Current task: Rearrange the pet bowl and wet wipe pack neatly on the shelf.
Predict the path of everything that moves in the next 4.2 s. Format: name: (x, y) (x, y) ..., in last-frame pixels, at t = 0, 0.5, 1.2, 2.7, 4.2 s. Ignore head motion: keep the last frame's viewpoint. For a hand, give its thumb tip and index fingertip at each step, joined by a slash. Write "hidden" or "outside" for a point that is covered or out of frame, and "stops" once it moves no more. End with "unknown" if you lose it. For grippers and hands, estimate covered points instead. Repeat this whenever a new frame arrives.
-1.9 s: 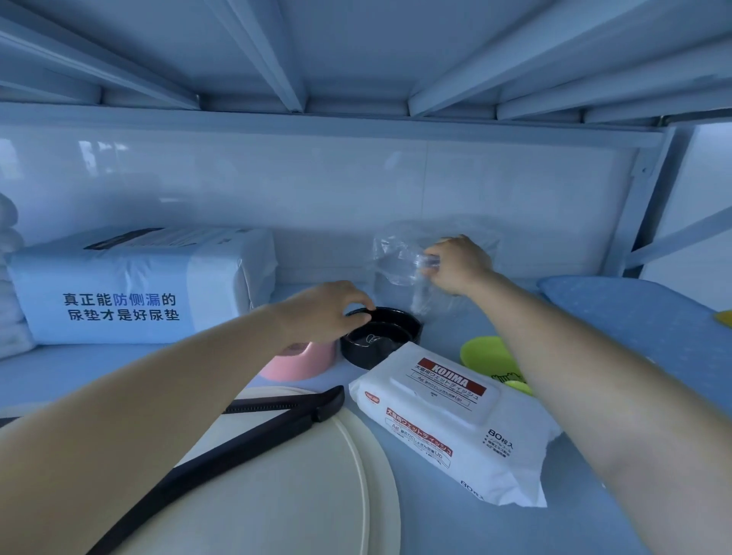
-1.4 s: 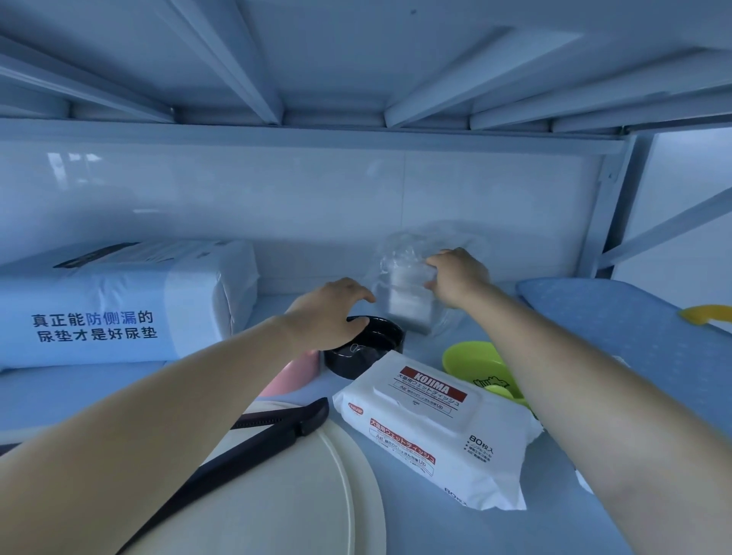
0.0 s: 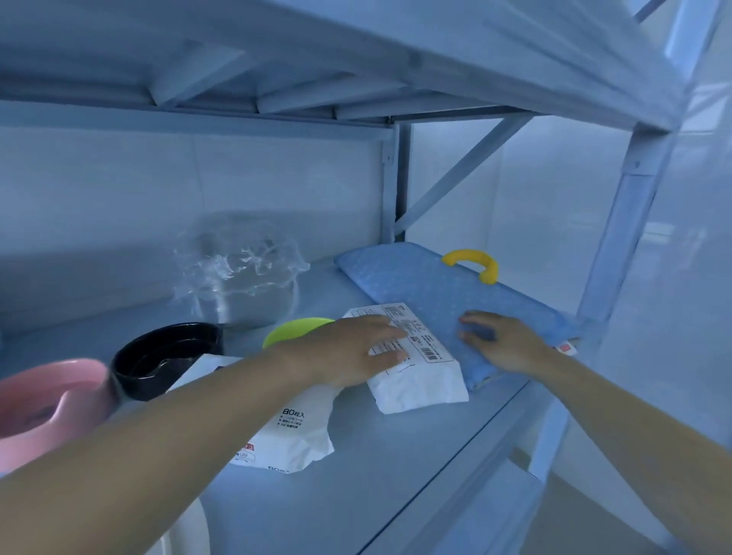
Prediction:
blue mat with yellow handle: (457, 295) (461, 303) (486, 313) stops
white wet wipe pack: (412, 357) (407, 358) (405, 357) (382, 362) (377, 363)
left hand: (404, 350)/(411, 325) (404, 363)/(416, 333) (394, 376)/(401, 331) (356, 445)/(386, 384) (402, 343)/(396, 324)
right hand: (459, 333)/(458, 319) (488, 343)/(479, 327) (427, 357)/(416, 325) (402, 451)/(401, 393) (421, 337)/(408, 316)

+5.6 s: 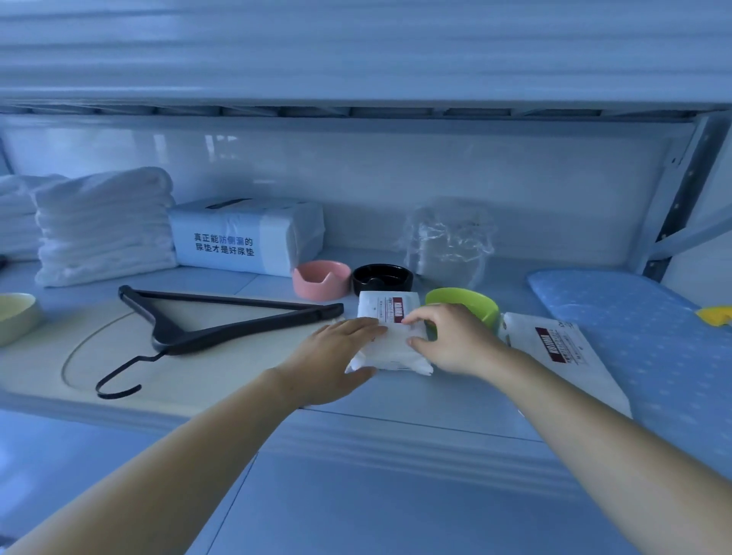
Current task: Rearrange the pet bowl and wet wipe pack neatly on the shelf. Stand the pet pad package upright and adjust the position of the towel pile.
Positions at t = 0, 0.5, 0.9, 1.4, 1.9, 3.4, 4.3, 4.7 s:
white wet wipe pack: (389, 330) (397, 314) stops
left hand: (376, 366)/(387, 321) (179, 356)/(198, 328) (98, 324)/(117, 310) (88, 288)/(103, 285) (115, 262)/(127, 261) (165, 221)/(174, 207) (167, 229)/(158, 234) (164, 214)/(164, 223)
right hand: (406, 336)/(401, 318) (237, 339)/(233, 327) (143, 320)/(144, 317) (144, 281)/(146, 275) (171, 255)/(177, 248) (210, 256)/(213, 208) (218, 252)/(226, 210) (218, 261)/(221, 205)

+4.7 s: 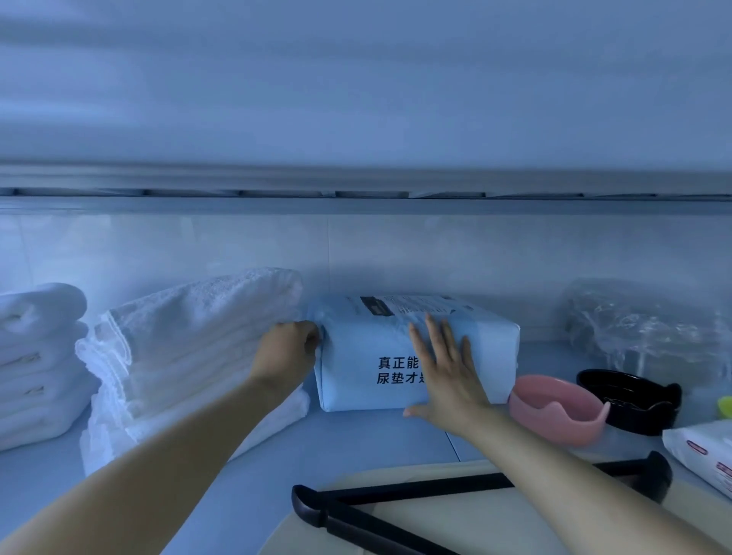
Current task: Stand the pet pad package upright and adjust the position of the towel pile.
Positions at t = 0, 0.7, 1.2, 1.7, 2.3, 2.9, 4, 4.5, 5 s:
blue pet pad package: (412, 352) (422, 314) (408, 310) (414, 304) (430, 305) (440, 305) (432, 302) (421, 302) (421, 302)
left hand: (306, 338)/(308, 352) (359, 250)/(369, 243) (374, 327)/(356, 266) (400, 288)/(387, 241) (419, 297)/(410, 237) (404, 287)/(390, 229) (383, 320)/(414, 264) (391, 364)/(404, 321) (378, 377)/(381, 334)
right hand: (401, 403)/(420, 319) (415, 350)/(458, 276) (428, 342)/(464, 285) (430, 326)/(470, 277) (450, 288)/(476, 230) (488, 294)/(500, 245) (484, 308)/(524, 244) (453, 351)/(463, 303) (441, 376)/(446, 325)

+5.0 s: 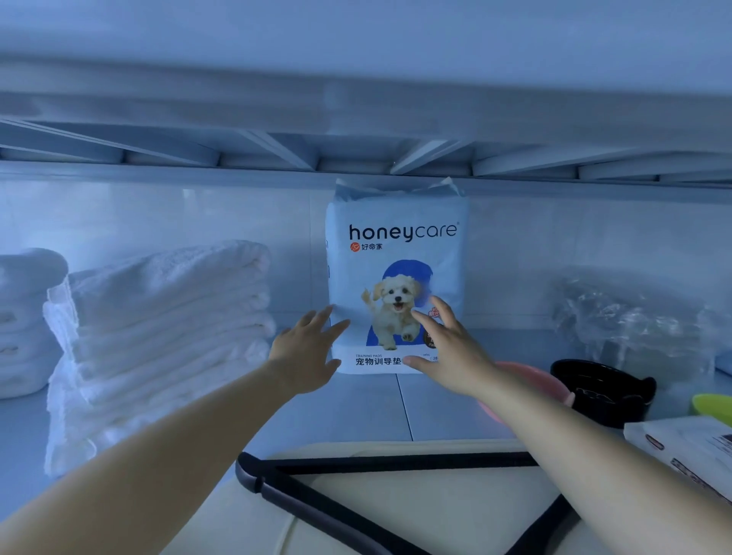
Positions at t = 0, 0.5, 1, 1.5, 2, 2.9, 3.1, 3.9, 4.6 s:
stack of thin white towels: (158, 341) (158, 341) (158, 341) (136, 348) (164, 343) (189, 342) (192, 341) (204, 337) (228, 306)
left hand: (340, 354)/(348, 312) (270, 355)/(269, 307) (100, 377)/(104, 344) (47, 412)/(59, 373) (72, 417)/(78, 401) (73, 417)/(94, 385) (95, 422)/(116, 384) outside/(28, 406) outside
right hand: (402, 356)/(413, 306) (345, 381)/(344, 323) (237, 381)/(223, 333) (101, 404)/(101, 318) (136, 411)/(120, 330) (141, 420)/(193, 323) (157, 414)/(198, 323) (184, 372)/(223, 298) outside

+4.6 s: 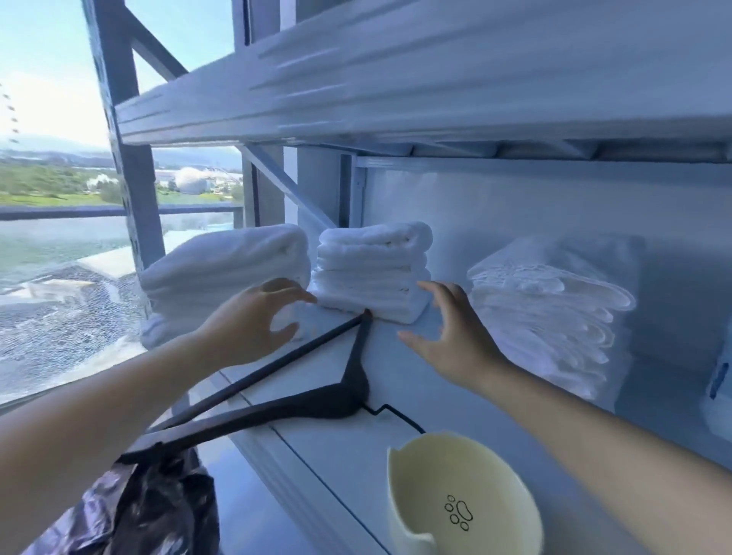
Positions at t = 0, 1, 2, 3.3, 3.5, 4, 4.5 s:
stack of folded white towels: (372, 271) (372, 271) (370, 270) (387, 269) (390, 269) (399, 270) (401, 268)
left hand: (297, 324)/(316, 299) (201, 329)/(197, 264) (305, 261)/(310, 227) (306, 271)/(310, 229) stops
right hand: (397, 329)/(414, 279) (269, 328)/(244, 251) (348, 271)/(353, 222) (362, 278)/(360, 232) (372, 286)/(371, 237) (388, 288)/(395, 244) (352, 294)/(358, 252)

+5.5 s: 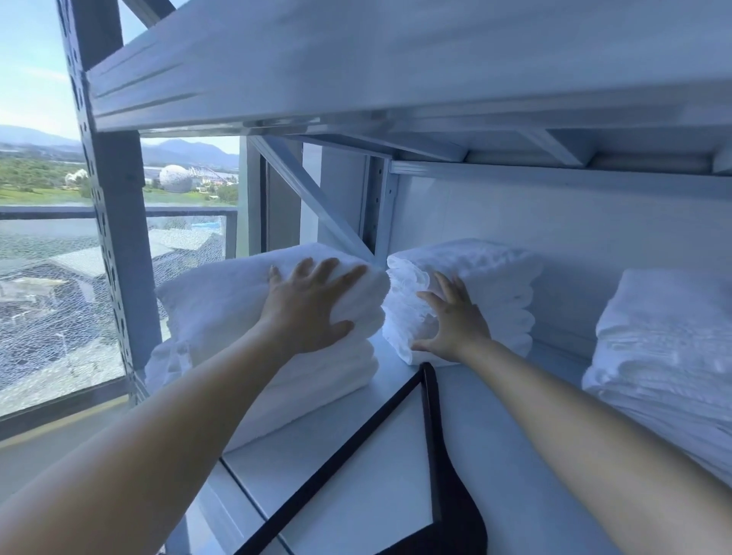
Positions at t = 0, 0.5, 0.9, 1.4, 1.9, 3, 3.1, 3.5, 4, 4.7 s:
left hand: (355, 318)/(363, 258) (353, 324)/(364, 261) (351, 325)/(363, 261) (347, 328)/(362, 261) (344, 358)/(364, 264) (507, 384)/(514, 367) (556, 398)/(558, 395) outside unknown
right hand: (410, 345)/(421, 290) (416, 340)/(413, 308) (420, 342)/(417, 312) (436, 348)/(437, 323) (418, 337)/(422, 284) (560, 411)/(556, 377) (628, 440)/(626, 408) unknown

